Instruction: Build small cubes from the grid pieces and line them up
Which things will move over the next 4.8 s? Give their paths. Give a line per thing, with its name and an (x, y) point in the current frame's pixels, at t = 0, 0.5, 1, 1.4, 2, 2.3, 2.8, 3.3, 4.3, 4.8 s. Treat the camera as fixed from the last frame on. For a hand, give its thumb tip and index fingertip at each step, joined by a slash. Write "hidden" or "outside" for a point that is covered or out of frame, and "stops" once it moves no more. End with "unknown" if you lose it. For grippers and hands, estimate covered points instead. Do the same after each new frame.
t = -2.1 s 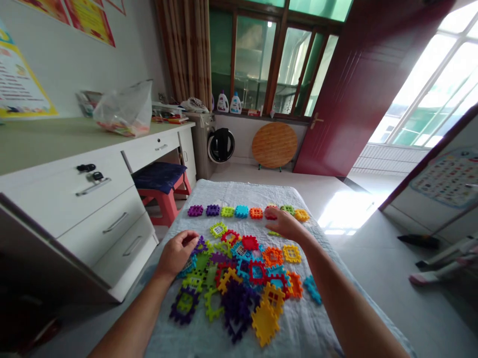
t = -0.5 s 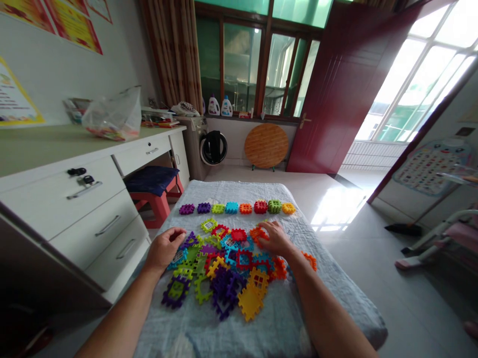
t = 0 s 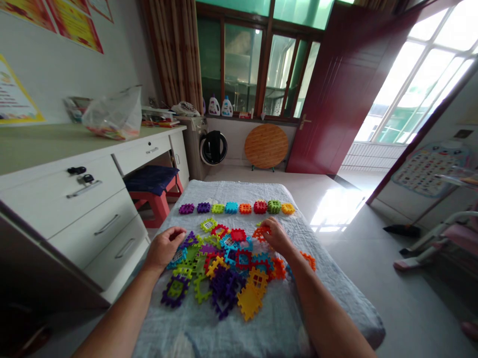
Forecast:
orange window grid piece: (261, 233) (259, 236) (267, 219) (273, 218) (266, 232) (266, 228) (267, 225) (255, 239) stops
right hand: (265, 232)/(261, 230) (255, 242)/(258, 234) (267, 226)/(268, 217) (271, 222)/(274, 212) (265, 240)/(265, 226) (269, 234)/(264, 218) (262, 230)/(262, 222) (249, 247)/(255, 235) (253, 244)/(256, 234) (257, 246)/(254, 229)

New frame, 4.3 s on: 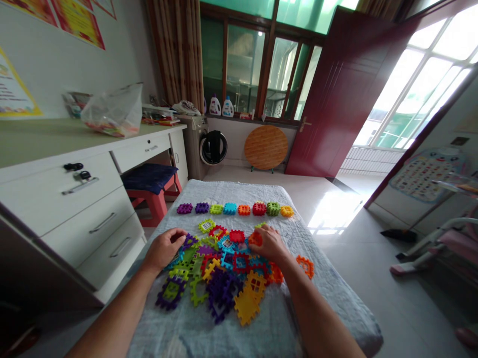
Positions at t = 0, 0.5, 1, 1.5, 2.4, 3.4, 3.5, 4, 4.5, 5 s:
orange window grid piece: (256, 239) (257, 240) (258, 240) (259, 226) (243, 208) stops
orange frame grid piece: (255, 241) (257, 242) (258, 242) (259, 228) (243, 210) hidden hidden hidden hidden hidden
solid red grid piece: (237, 237) (237, 237) (237, 237) (237, 237) (237, 237) (244, 232) (241, 232) (245, 230) stops
red frame grid piece: (218, 233) (218, 233) (218, 233) (218, 233) (218, 233) (218, 233) (218, 233) (218, 232) (251, 220) (247, 228)
right hand: (252, 246)/(254, 236) (255, 248)/(253, 231) (255, 250)/(254, 230) (257, 233)/(253, 217) (242, 214)/(242, 199) (247, 228)/(246, 220) (238, 228)/(238, 220) (220, 235)/(218, 230) (256, 221)/(250, 219) (245, 237)/(248, 227)

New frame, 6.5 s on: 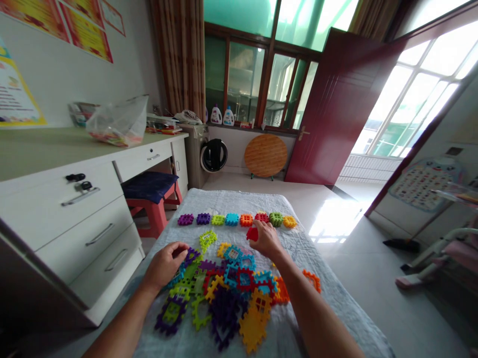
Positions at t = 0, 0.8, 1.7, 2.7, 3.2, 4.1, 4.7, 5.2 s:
solid red grid piece: (252, 234) (261, 216) stops
red frame grid piece: (253, 233) (261, 214) hidden hidden hidden hidden hidden hidden
light blue grid piece: (233, 254) (233, 254) (250, 239) (250, 258) (249, 253) (255, 246) (255, 247) (246, 222)
right hand: (252, 241)/(253, 225) (264, 222)/(261, 207) (251, 238)/(251, 244) (250, 262)/(249, 256) (245, 263)/(247, 255) (253, 254)/(254, 238) (252, 256)/(253, 235) (242, 230)/(242, 213)

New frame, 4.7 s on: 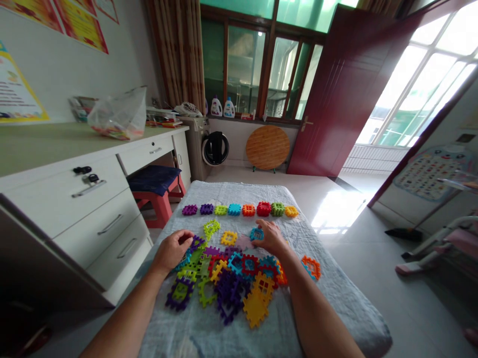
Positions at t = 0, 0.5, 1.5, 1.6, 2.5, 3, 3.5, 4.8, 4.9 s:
light blue grid piece: (257, 235) (247, 211) (236, 207) stops
solid yellow grid piece: (255, 309) (255, 309) (255, 309) (255, 309) (255, 309) (256, 293) (261, 255) (267, 257) (267, 256)
red frame grid piece: (250, 265) (250, 265) (250, 265) (250, 265) (256, 250) (255, 247) (254, 237) stops
pile of colorful grid pieces: (227, 272) (227, 272) (227, 272) (227, 272) (229, 270) (234, 269) (234, 253) stops
left hand: (194, 238)/(194, 237) (193, 238)/(194, 237) (193, 238)/(194, 237) (193, 238)/(194, 237) (227, 279)/(230, 248) (237, 313)/(245, 268) (233, 258)/(236, 233) (196, 234)/(194, 229) (197, 236)/(195, 231)
right hand: (254, 243)/(255, 224) (245, 219)/(244, 202) (244, 213)/(242, 200) (251, 219)/(249, 209) (254, 255)/(254, 236) (255, 318)/(251, 266) (259, 256)/(255, 237) (269, 262)/(270, 247) (269, 259)/(266, 247)

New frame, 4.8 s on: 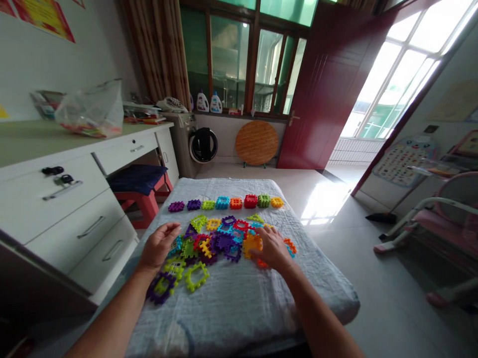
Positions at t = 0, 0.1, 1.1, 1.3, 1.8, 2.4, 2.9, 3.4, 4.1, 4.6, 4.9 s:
solid yellow grid piece: (252, 246) (252, 245) (246, 257) (247, 257) (248, 256) (249, 252) (247, 256) (247, 255) (280, 198) stops
right hand: (253, 250)/(255, 236) (253, 247)/(251, 236) (255, 261)/(240, 241) (253, 260)/(240, 243) (244, 268)/(247, 249) (246, 262)/(245, 244) (245, 267)/(244, 248) (244, 268)/(244, 253) (281, 203)/(279, 194) (279, 204)/(274, 195) (279, 204)/(273, 195)

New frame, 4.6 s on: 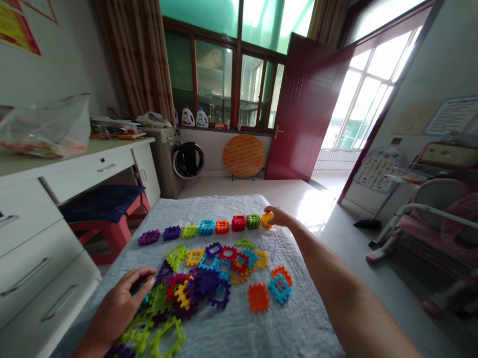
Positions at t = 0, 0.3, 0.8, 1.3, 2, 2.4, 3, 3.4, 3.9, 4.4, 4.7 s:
red frame grid piece: (228, 254) (228, 254) (228, 254) (228, 254) (228, 254) (228, 254) (228, 254) (228, 254) (230, 249) (223, 265) (217, 272)
right hand: (270, 223)/(264, 213) (269, 223)/(263, 212) (272, 221)/(266, 209) (264, 267)/(257, 251) (239, 272)/(239, 246) (238, 267)/(234, 261) (240, 254)/(237, 251) (239, 256)/(237, 251) (231, 254)/(230, 255) (218, 264)/(216, 262) (211, 288)/(210, 269)

